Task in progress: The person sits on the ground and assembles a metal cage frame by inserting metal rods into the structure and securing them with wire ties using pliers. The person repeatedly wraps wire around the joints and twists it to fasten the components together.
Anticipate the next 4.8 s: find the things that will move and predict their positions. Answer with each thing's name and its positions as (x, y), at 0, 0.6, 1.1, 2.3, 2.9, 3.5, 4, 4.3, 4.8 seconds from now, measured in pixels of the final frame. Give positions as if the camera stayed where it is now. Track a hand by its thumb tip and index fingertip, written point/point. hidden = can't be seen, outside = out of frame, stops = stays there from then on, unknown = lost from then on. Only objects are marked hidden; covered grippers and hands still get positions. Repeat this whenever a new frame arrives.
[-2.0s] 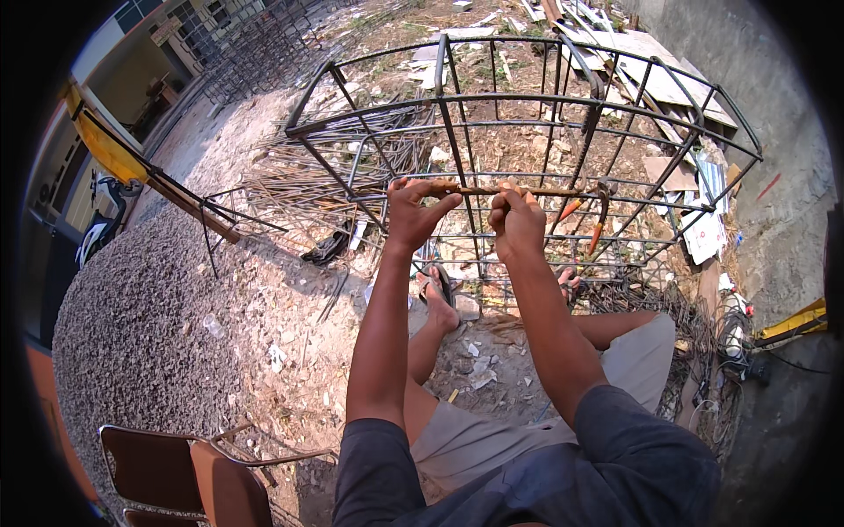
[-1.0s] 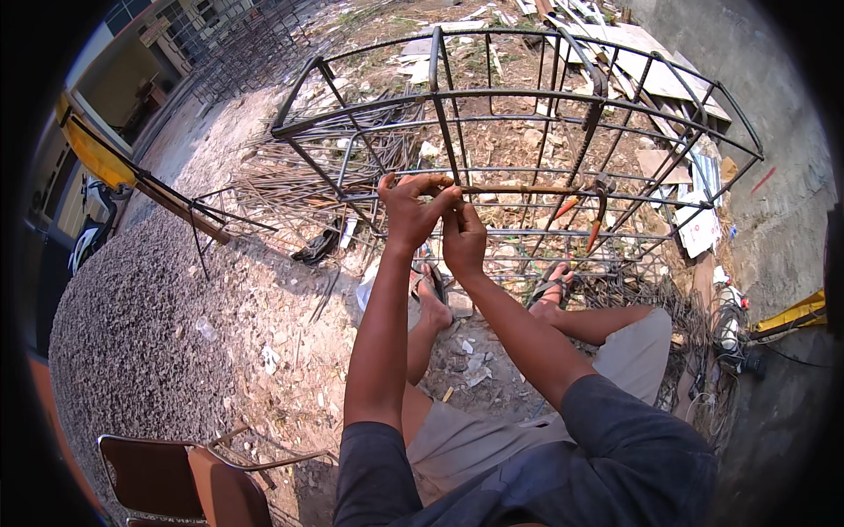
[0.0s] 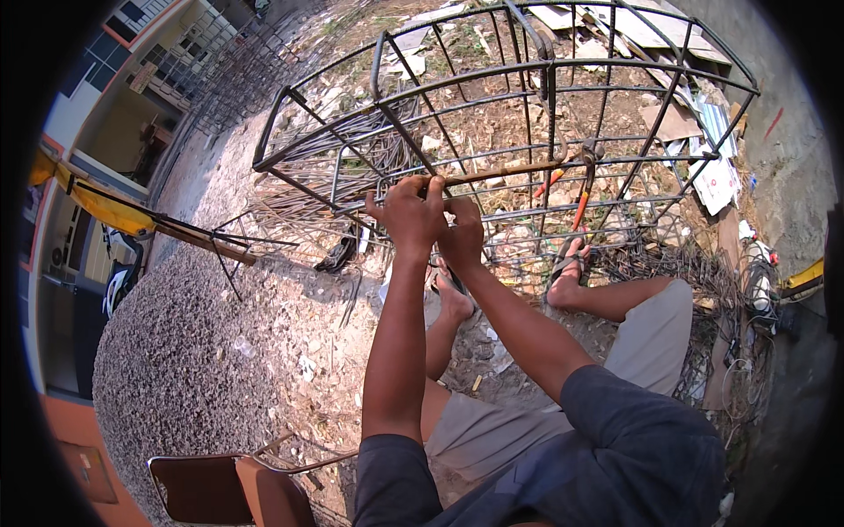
rusty hooked metal rod: (468, 178) (472, 175) (469, 179) (473, 187) (471, 196) (471, 195) (473, 196) (473, 196) (471, 188)
thin tie wire: (442, 192) (446, 186) (439, 189) (443, 198) (433, 208) (439, 207) (444, 206) stops
left hand: (437, 178)/(428, 186) (440, 175)/(433, 179) (431, 184)/(427, 185) (436, 190)/(429, 196) (419, 201)/(430, 200) (431, 202)/(430, 201) (434, 201)/(435, 201) (435, 203)/(431, 202) (434, 194)/(426, 193)
right hand: (433, 209)/(443, 205) (434, 189)/(437, 183) (459, 191)/(440, 192) (443, 210)/(444, 215) (425, 225)/(440, 220) (439, 220)/(442, 229) (456, 215)/(457, 213) (452, 212)/(451, 208) (440, 216)/(452, 205)

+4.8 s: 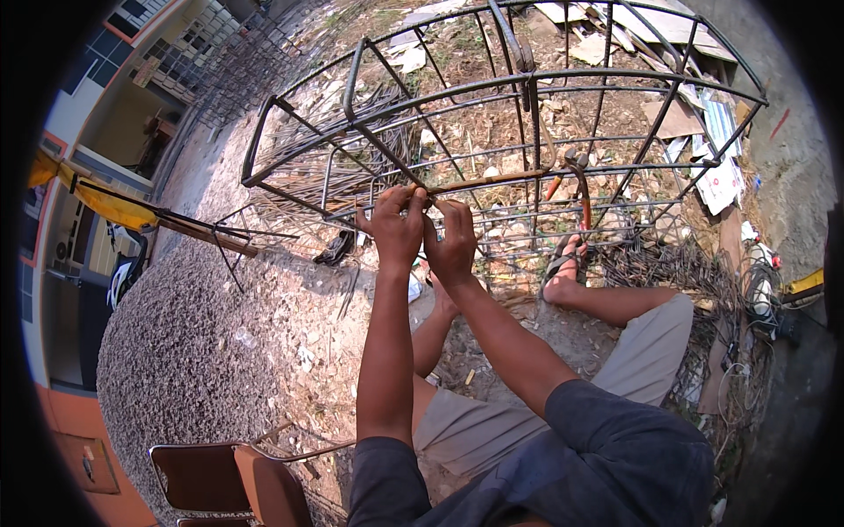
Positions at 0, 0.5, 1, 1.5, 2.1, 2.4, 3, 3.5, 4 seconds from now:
orange-handled pliers: (576, 186) (576, 186) (574, 186) (612, 165) (562, 221) (499, 283) (467, 236) (463, 235) (465, 246)
right hand: (426, 214)/(438, 203) (439, 200)/(432, 205) (563, 196)/(573, 204) (598, 182)/(603, 158) (551, 219)/(534, 202) (485, 279)/(488, 283) (467, 254)/(466, 231) (461, 252)/(460, 230) (452, 240)/(453, 255)

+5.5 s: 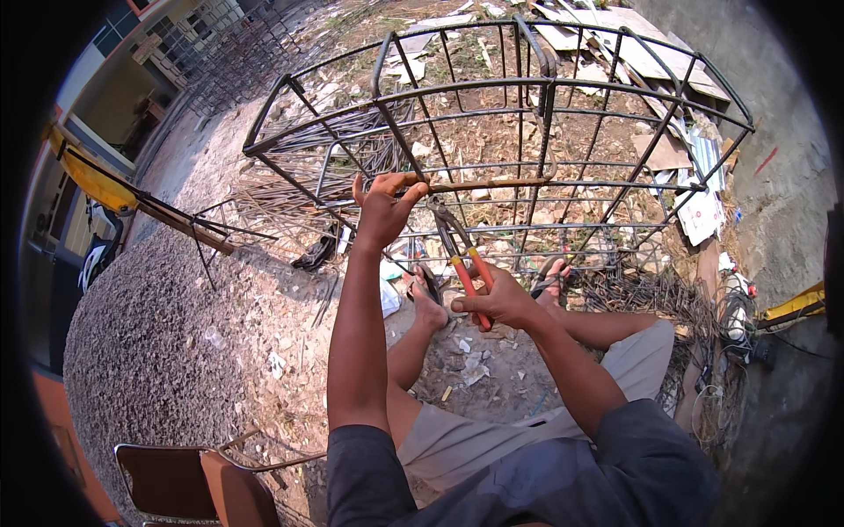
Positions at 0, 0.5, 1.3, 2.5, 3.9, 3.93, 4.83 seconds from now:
rusty hooked metal rod: (462, 186) (466, 183) (478, 189) (476, 192) (474, 203) (478, 203) (470, 232)
orange-handled pliers: (462, 257) (494, 224) (472, 258) (464, 262) (461, 272) (466, 273) (460, 300)
thin tie wire: (431, 194) (437, 191) (450, 196) (446, 199) (444, 210) (448, 209) (439, 237)
left hand: (426, 190)/(420, 184) (429, 188)/(424, 183) (444, 191)/(438, 188) (443, 194)/(435, 192) (438, 207)/(431, 202) (439, 207)/(432, 201) (436, 237)/(430, 231)
right hand: (455, 301)/(464, 276) (520, 249)/(511, 210) (487, 281)/(454, 290) (463, 285)/(451, 289) (453, 298)/(446, 297) (469, 296)/(452, 298) (455, 320)/(443, 317)

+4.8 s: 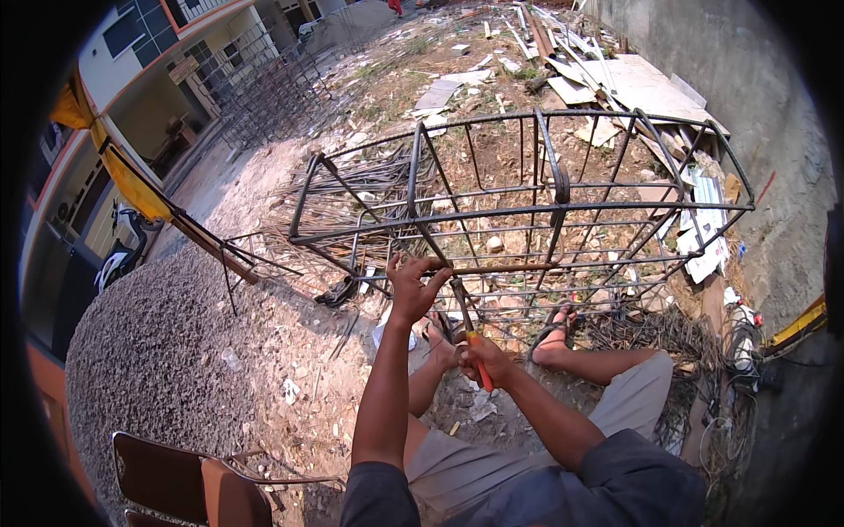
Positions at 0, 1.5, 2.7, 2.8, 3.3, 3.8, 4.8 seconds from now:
rebar cage frame: (517, 240) (519, 189) (517, 191) (518, 189) stops
rusty hooked metal rod: (480, 270) (488, 186) (484, 178) (486, 176) (492, 151) (484, 137) (483, 134)
orange-handled pliers: (470, 331) (584, 279) (561, 277) (562, 278) (566, 280) (563, 285) (571, 278)
left hand: (451, 273)/(445, 269) (463, 183)/(458, 184) (459, 201)/(446, 173) (459, 200)/(447, 170) (468, 180)/(452, 145) (466, 165)/(446, 134) (465, 165)/(449, 131)
right hand: (465, 347)/(453, 346) (577, 276)/(570, 280) (553, 274)/(545, 284) (554, 275)/(547, 286) (557, 275)/(550, 286) (555, 281)/(546, 293) (565, 281)/(555, 292)

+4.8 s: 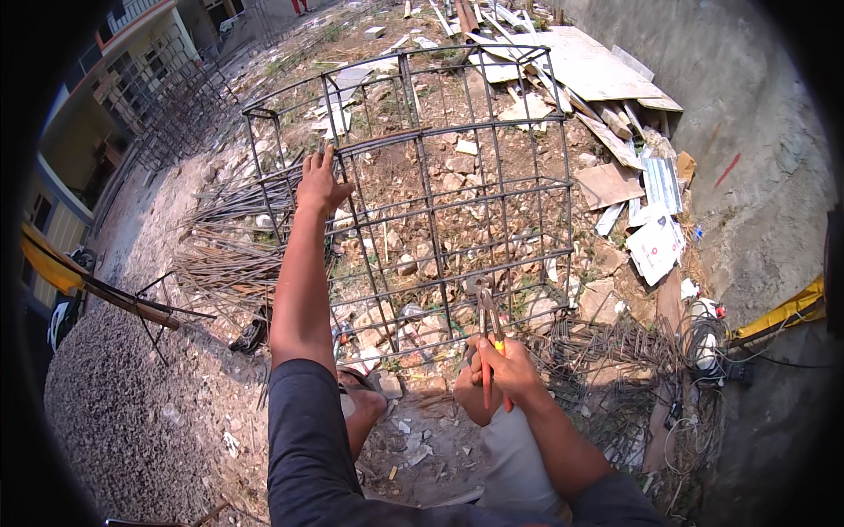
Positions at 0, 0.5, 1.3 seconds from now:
orange-handled pliers: (491, 335) (489, 345) (421, 418)
left hand: (349, 187)/(327, 146) (382, 295)/(351, 257) (404, 455)/(415, 440)
right hand: (481, 343)/(471, 352) (475, 342)/(473, 360) (414, 429)/(420, 416)

